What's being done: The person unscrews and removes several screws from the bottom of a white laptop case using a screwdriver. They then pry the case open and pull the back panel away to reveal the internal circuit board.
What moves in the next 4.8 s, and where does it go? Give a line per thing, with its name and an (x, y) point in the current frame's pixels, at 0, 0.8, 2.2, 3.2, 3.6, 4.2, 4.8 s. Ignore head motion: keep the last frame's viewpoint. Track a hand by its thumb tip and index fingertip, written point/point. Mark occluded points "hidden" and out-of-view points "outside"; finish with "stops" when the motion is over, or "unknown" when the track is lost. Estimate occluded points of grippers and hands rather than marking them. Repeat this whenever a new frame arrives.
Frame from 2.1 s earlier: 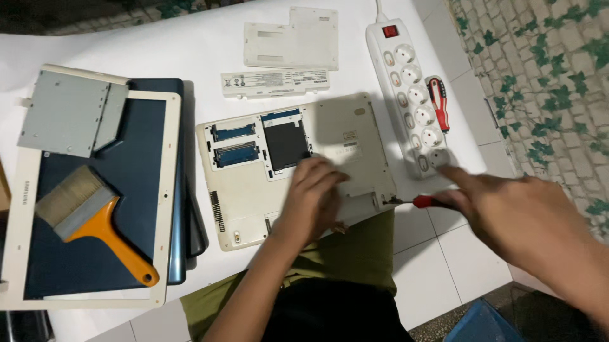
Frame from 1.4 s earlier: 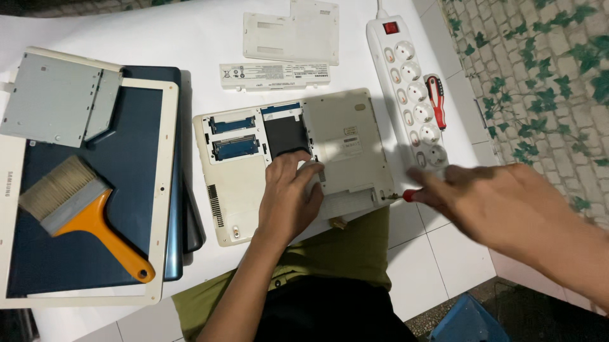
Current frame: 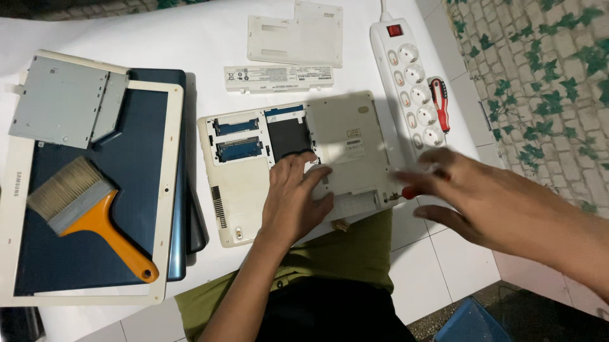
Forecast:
red and black screwdriver: (410, 192) (436, 182) (493, 179) (458, 200) (479, 190) (476, 188) (456, 192)
white laptop with red lid: (297, 168) (297, 168) (297, 168) (309, 173) (317, 161) (314, 158) (306, 156)
white laptop bottom panel: (297, 166) (297, 166) (297, 166) (312, 169) (317, 156) (313, 153) (306, 153)
left hand: (330, 195)/(327, 169) (332, 197)/(327, 162) (329, 196)/(323, 157) (316, 216)/(322, 147) (312, 196)/(313, 130) (310, 195)/(310, 128) (321, 210)/(316, 144)
right hand: (428, 207)/(403, 176) (435, 196)/(403, 185) (535, 184)/(526, 172) (415, 232)/(427, 220) (409, 214)/(431, 204) (410, 208)/(422, 208) (412, 214)/(424, 212)

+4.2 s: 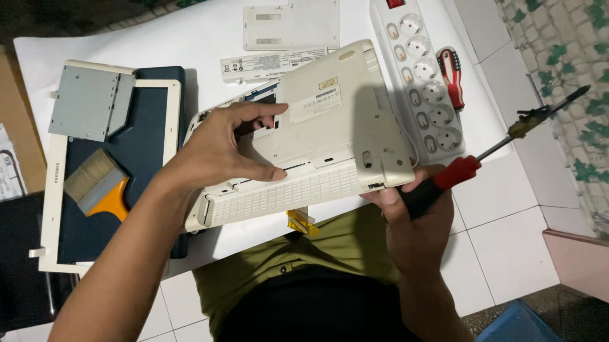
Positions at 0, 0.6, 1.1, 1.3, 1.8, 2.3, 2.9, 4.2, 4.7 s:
red and black screwdriver: (464, 168) (455, 175) (434, 192) (432, 195) (418, 149) (412, 143) (395, 127) (418, 183) (413, 182)
white laptop with red lid: (300, 143) (297, 142) (288, 156) (295, 150) (301, 149) (302, 147) (306, 147) (298, 170) (294, 169)
white laptop bottom panel: (297, 138) (295, 139) (286, 153) (293, 148) (300, 147) (301, 144) (303, 143) (298, 170) (294, 169)
left hand: (281, 178)/(286, 111) (306, 195)/(297, 128) (369, 142)/(374, 135) (397, 144)/(384, 140) (402, 145)/(381, 153) (399, 143)/(381, 150) (402, 144)/(397, 145) (396, 120)/(368, 83) (393, 114)/(391, 78)
right hand: (390, 191)/(406, 192) (405, 200)/(417, 197) (385, 202)/(405, 203) (383, 200)/(404, 204) (388, 162)/(385, 160) (388, 157)/(378, 164) (380, 148)/(383, 158) (392, 185)/(381, 189) (390, 190)/(378, 177)

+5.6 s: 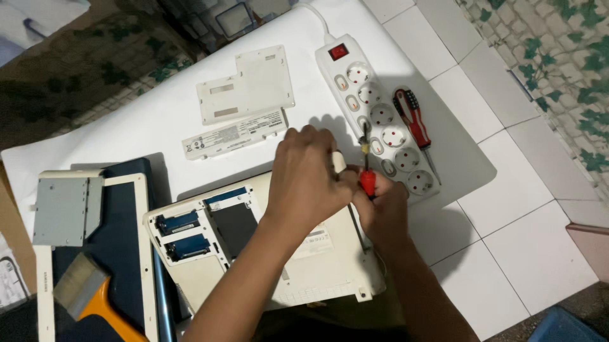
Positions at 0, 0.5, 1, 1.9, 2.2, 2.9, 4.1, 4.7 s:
red and black screwdriver: (367, 179) (470, 239) hidden hidden hidden hidden (376, 191) (349, 182)
white laptop with red lid: (268, 242) (254, 219) (178, 298) (245, 253) (233, 251) (232, 246) (238, 226) (205, 250)
white laptop bottom panel: (268, 242) (250, 222) (167, 302) (235, 257) (223, 255) (214, 258) (209, 246) (181, 259)
left hand: (338, 182)/(332, 160) (372, 234)/(372, 230) outside outside (277, 339)/(236, 266) outside/(256, 298) outside/(244, 267) outside/(206, 265)
right hand: (347, 181)/(351, 195) (459, 246)/(446, 223) unknown

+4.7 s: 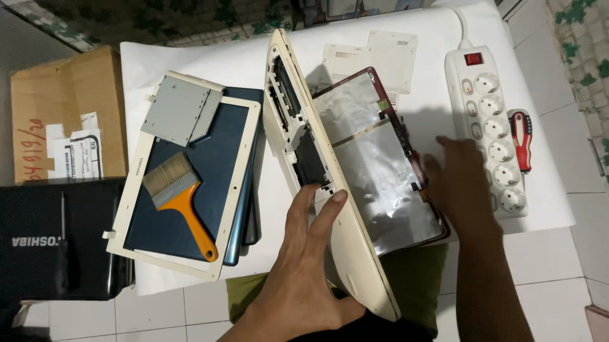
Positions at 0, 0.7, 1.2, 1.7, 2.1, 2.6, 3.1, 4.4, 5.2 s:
red and black screwdriver: (452, 176) (428, 158) stops
white laptop with red lid: (343, 181) (350, 175) (346, 174) (344, 176) (344, 177) (345, 177) (350, 176) stops
white laptop bottom panel: (319, 181) (335, 175) (337, 174) (340, 176) (340, 178) (338, 177) (340, 175) (356, 175) (354, 174)
left hand: (360, 306)/(346, 192) (384, 285)/(368, 201) (382, 284)/(365, 203) (403, 305)/(409, 196) (391, 254)/(380, 188) (400, 235)/(374, 188) (398, 304)/(396, 232) (296, 225)/(288, 203) (335, 287)/(321, 240)
right hand: (426, 157)/(432, 146) (397, 225)/(370, 192) (401, 225)/(384, 180) (418, 227)/(405, 190) (413, 234)/(402, 192) (406, 236)/(392, 194) (399, 241)/(384, 194) (437, 237)/(430, 196) (438, 212)/(436, 185)

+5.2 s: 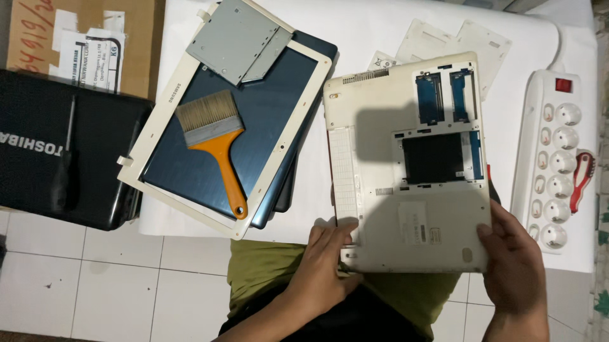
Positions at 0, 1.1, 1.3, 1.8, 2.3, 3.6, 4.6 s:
white laptop with red lid: (407, 169) (390, 158) (386, 160) (390, 156) (381, 138) (451, 152) (421, 159)
white laptop bottom panel: (407, 167) (389, 156) (385, 158) (390, 155) (388, 136) (465, 148) (445, 147)
left hand: (360, 276)/(358, 225) (321, 245)/(316, 224) (322, 249)/(307, 237) (348, 257)/(317, 219) (378, 262)/(369, 212) (457, 308)/(458, 211) (383, 220)/(355, 175)
right hand: (484, 228)/(484, 201) (417, 236)/(441, 205) (395, 263)/(430, 203) (345, 262)/(352, 213) (385, 264)/(404, 207) (476, 305)/(482, 223) (466, 229)/(426, 172)

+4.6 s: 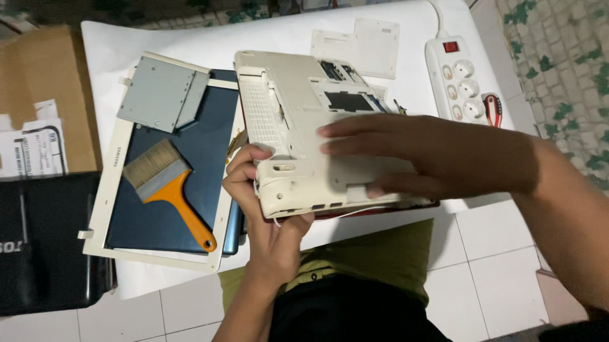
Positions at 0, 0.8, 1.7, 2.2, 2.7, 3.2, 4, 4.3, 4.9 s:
white laptop with red lid: (328, 147) (331, 175) (329, 153) stops
white laptop bottom panel: (328, 133) (336, 92) (329, 150) (332, 151) (331, 155) (340, 121) (248, 94) (324, 117) (445, 92)
left hand: (303, 208)/(266, 179) (292, 228)/(260, 192) (305, 243)/(292, 208) (310, 252)/(303, 219) (328, 255)/(303, 219) (324, 254)/(298, 223) (171, 239)/(238, 230) (189, 223)/(259, 227) (295, 265)/(281, 230)
right hand: (369, 193)/(327, 158) (360, 153)/(354, 141) (341, 232)/(337, 221) (383, 197)/(402, 169) (385, 183)/(395, 175) (417, 176)/(416, 147) (440, 145)/(440, 120) (437, 153)/(421, 140) (507, 148)/(493, 130)

